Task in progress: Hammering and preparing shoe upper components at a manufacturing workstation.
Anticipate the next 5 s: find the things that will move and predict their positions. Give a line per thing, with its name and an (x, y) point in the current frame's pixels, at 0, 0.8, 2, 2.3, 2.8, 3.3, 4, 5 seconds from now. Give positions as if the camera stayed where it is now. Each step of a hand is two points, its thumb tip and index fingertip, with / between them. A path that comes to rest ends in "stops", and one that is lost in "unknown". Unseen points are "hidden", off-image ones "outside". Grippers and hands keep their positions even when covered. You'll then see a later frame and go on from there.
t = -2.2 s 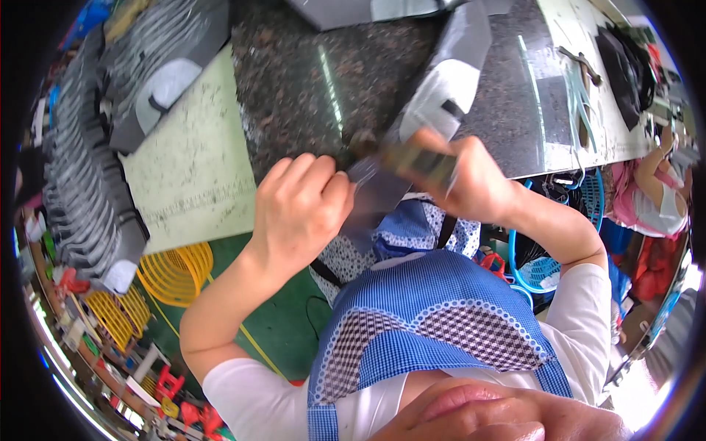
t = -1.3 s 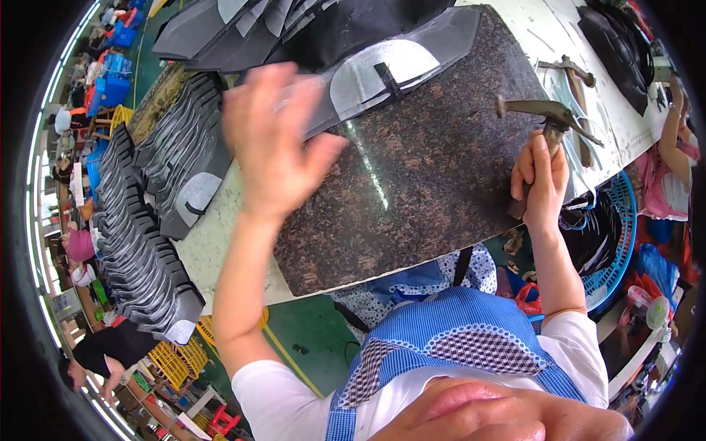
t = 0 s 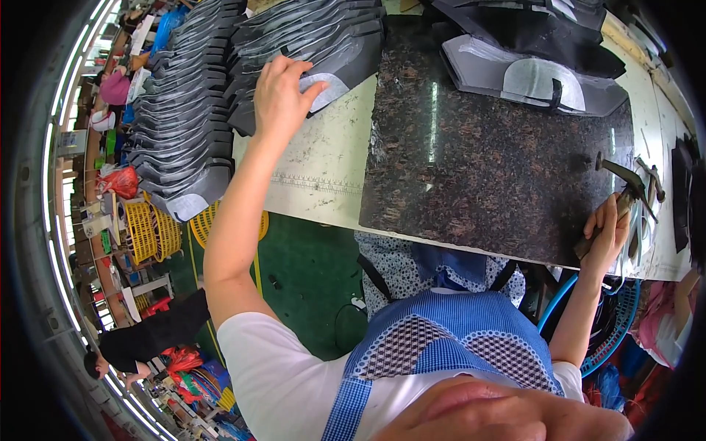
metal hammer with wooden handle: (624, 201) (619, 195) (554, 181) (561, 188) (538, 224) (554, 199) (553, 177) (551, 200)
gray shoe upper with white patch: (322, 88) (347, 188) (463, 235) (457, 236) (456, 242) (472, 213) (469, 219) (511, 202)
left hand: (326, 88)/(311, 70) (343, 198)/(327, 179) (495, 188)/(507, 175) (481, 197)/(491, 182) (467, 207)/(478, 192) (493, 185)/(495, 170) (466, 201)/(469, 185) (485, 188)/(484, 178)
right hand: (615, 198)/(609, 198) (608, 192)/(604, 192) (549, 195)/(559, 180) (544, 209)/(548, 191) (529, 225)/(538, 208) (549, 202)/(553, 191) (531, 205)/(534, 188) (548, 205)/(550, 189)

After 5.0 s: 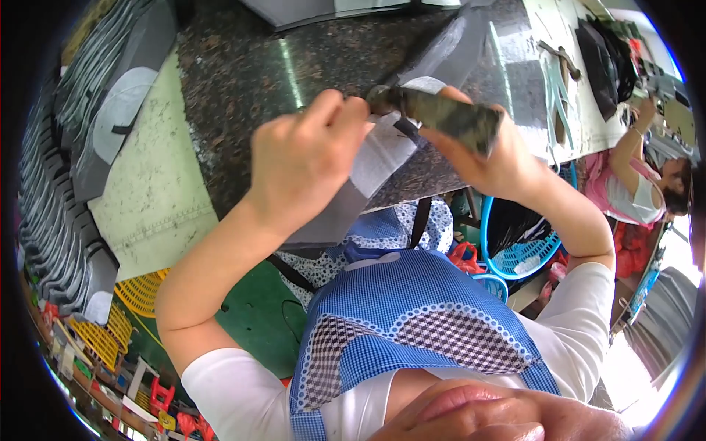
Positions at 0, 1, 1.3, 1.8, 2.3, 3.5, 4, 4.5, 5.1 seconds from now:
metal hammer with wooden handle: (447, 117) (423, 87) (423, 109) (408, 171) (480, 80) (529, 88) (527, 88) (423, 100) (361, 146)
gray shoe upper with white patch: (395, 132) (400, 122) (396, 112) (397, 111) (398, 116) outside stops
gray shoe upper with white patch: (122, 112) (122, 112) (122, 112) (122, 112) (122, 112) (135, 107) (153, 223) (295, 225) (317, 244)
left hand: (354, 133)/(347, 121) (327, 171)/(323, 158) (320, 190)/(316, 169) (316, 193)/(296, 196) (341, 177)/(330, 144) (144, 119)/(119, 93) (177, 211)/(156, 176) (247, 91)/(311, 116) (311, 192)/(322, 171)
right hand: (443, 124)/(440, 104) (402, 148)/(411, 127) (397, 152)/(393, 138) (378, 191)/(365, 174) (452, 105)/(453, 112) (520, 87)/(507, 92) (506, 90)/(502, 95) (360, 153)/(379, 115) (344, 157)/(351, 135)

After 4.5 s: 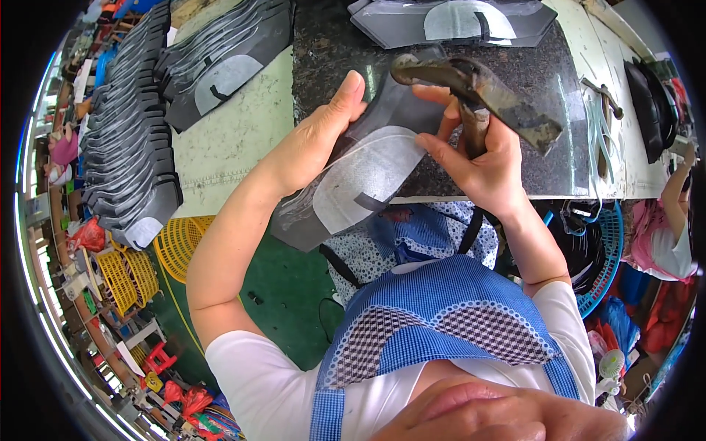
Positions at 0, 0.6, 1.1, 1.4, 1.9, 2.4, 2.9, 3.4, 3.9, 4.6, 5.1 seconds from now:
metal hammer with wooden handle: (474, 108) (426, 144) (425, 142) (431, 143) (564, 108) (529, 126) (529, 126) (511, 165) (518, 142) (507, 110) (513, 105)
gray shoe upper with white patch: (366, 176) (377, 203) (391, 211) (402, 199) (413, 188) (429, 176) (434, 175) (427, 187) (445, 158) (436, 161) (464, 147)
left hand: (351, 77)/(391, 117) (382, 168)/(393, 158) (407, 170)/(402, 161) (401, 180)/(409, 155) (431, 158)/(432, 141) (455, 138)/(463, 121) (447, 146)/(455, 130) (429, 164)/(435, 151) (444, 135)/(446, 117) (403, 151)/(408, 140) (427, 150)/(435, 130)
right hand: (425, 145)/(442, 115) (412, 152)/(419, 132) (423, 154)/(430, 131) (434, 151)/(442, 130) (532, 119)/(539, 117) (520, 149)/(528, 138) (515, 155)/(520, 137) (502, 175)/(506, 150) (512, 142)/(514, 127) (486, 149)/(484, 119) (498, 130)/(508, 124)

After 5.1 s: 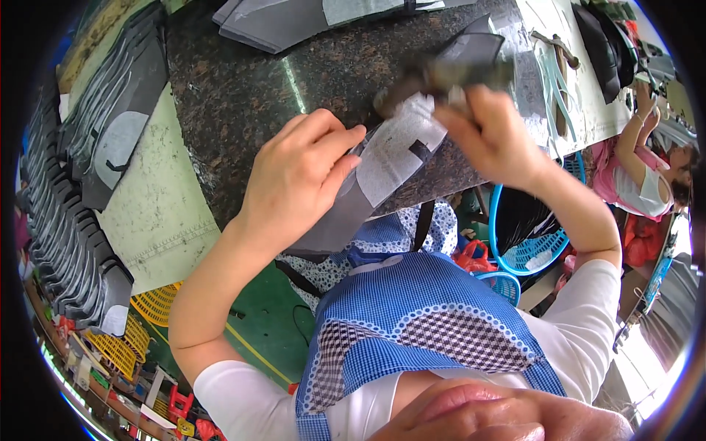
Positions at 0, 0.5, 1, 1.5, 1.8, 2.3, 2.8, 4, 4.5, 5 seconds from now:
metal hammer with wooden handle: (455, 83) (430, 162) (396, 201) (390, 188) (382, 181) (384, 180) (535, 90) (531, 82) (475, 117) (458, 89)
gray shoe upper with white patch: (399, 149) (409, 133) (401, 122) (401, 122) (400, 121) (405, 113) outside (359, 8) stops
gray shoe upper with white patch: (119, 149) (119, 149) (119, 149) (119, 149) (119, 149) (119, 149) (119, 149) (268, 278) (348, 218) (367, 212)
left hand: (355, 158)/(360, 134) (338, 170)/(341, 153) (325, 198)/(321, 181) (317, 209)/(305, 201) (319, 212)/(304, 211) (323, 211)/(308, 205) (341, 5)/outside (268, 282)/(264, 192) (378, 136)/(368, 117) (376, 146)/(376, 127)
right hand: (439, 118)/(451, 107) (422, 163)/(426, 143) (400, 194)/(390, 167) (383, 202)/(371, 186) (393, 202)/(367, 184) (387, 189)/(398, 174) (530, 90)/(516, 105) (519, 88)/(512, 88) (464, 147)/(471, 130) (445, 128)/(452, 103)

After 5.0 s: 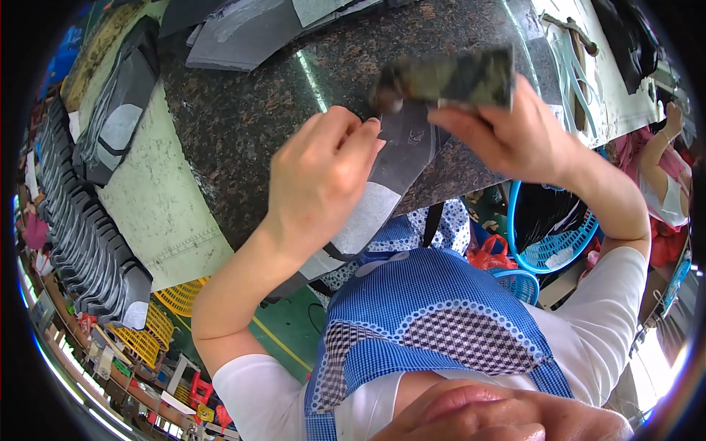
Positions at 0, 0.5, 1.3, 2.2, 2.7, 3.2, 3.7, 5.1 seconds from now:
metal hammer with wooden handle: (452, 84) (459, 109) (463, 79) (453, 38) (427, 67) (426, 154) (403, 194) (553, 70)
gray shoe upper with white patch: (355, 220) (353, 221) (360, 188) (387, 156) (402, 147) (421, 121) (411, 111) outside
left hand: (372, 148)/(369, 128) (355, 169)/(360, 151) (352, 168)/(345, 137) (354, 174)/(349, 167) (362, 158)/(359, 155) (353, 175)/(348, 161) (333, 202)/(325, 181) outside
right hand: (439, 128)/(445, 100) (441, 150)/(432, 123) (447, 118)/(453, 100) (433, 104)/(432, 85) (424, 141)/(440, 110) (426, 159)/(428, 140) (399, 187)/(400, 172) (550, 73)/(531, 82)

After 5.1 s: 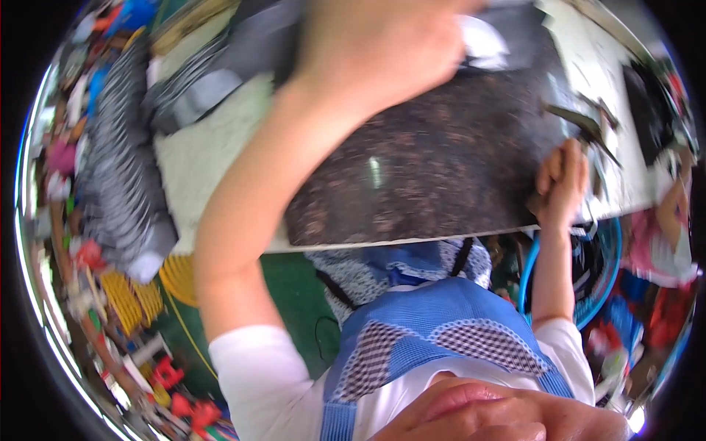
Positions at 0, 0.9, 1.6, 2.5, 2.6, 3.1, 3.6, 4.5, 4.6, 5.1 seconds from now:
metal hammer with wooden handle: (578, 141) (575, 137) (509, 139) (521, 178) (529, 152) (526, 158) (506, 200) (501, 160) (526, 136) (500, 116)
gray shoe upper with white patch: (474, 39) (434, 50) stops
gray shoe upper with white patch and black stripe: (207, 94) (255, 164) (365, 216) (406, 223) (406, 226) (408, 227) (405, 234) (417, 227) (427, 207) (432, 202)
small stack of gray shoe uppers: (185, 83) (185, 83) (222, 120) (211, 127) stops
left hand: (444, 44)/outside (241, 189)/(231, 161) (253, 162)/(253, 154) (460, 166)/(457, 154) (458, 167)/(456, 156) (445, 180)/(450, 164) (427, 195)/(432, 178) (415, 200)/(419, 190) (425, 181)/(430, 169) (413, 192)/(411, 182)
right hand: (576, 144)/(561, 151) (563, 135)/(560, 146) (467, 182)/(487, 157) (513, 197)/(522, 184) (517, 188)/(526, 177) (511, 186)/(519, 173) (501, 205)/(500, 183) (491, 192)/(497, 180) (498, 165)/(507, 156) (484, 160)/(490, 149)

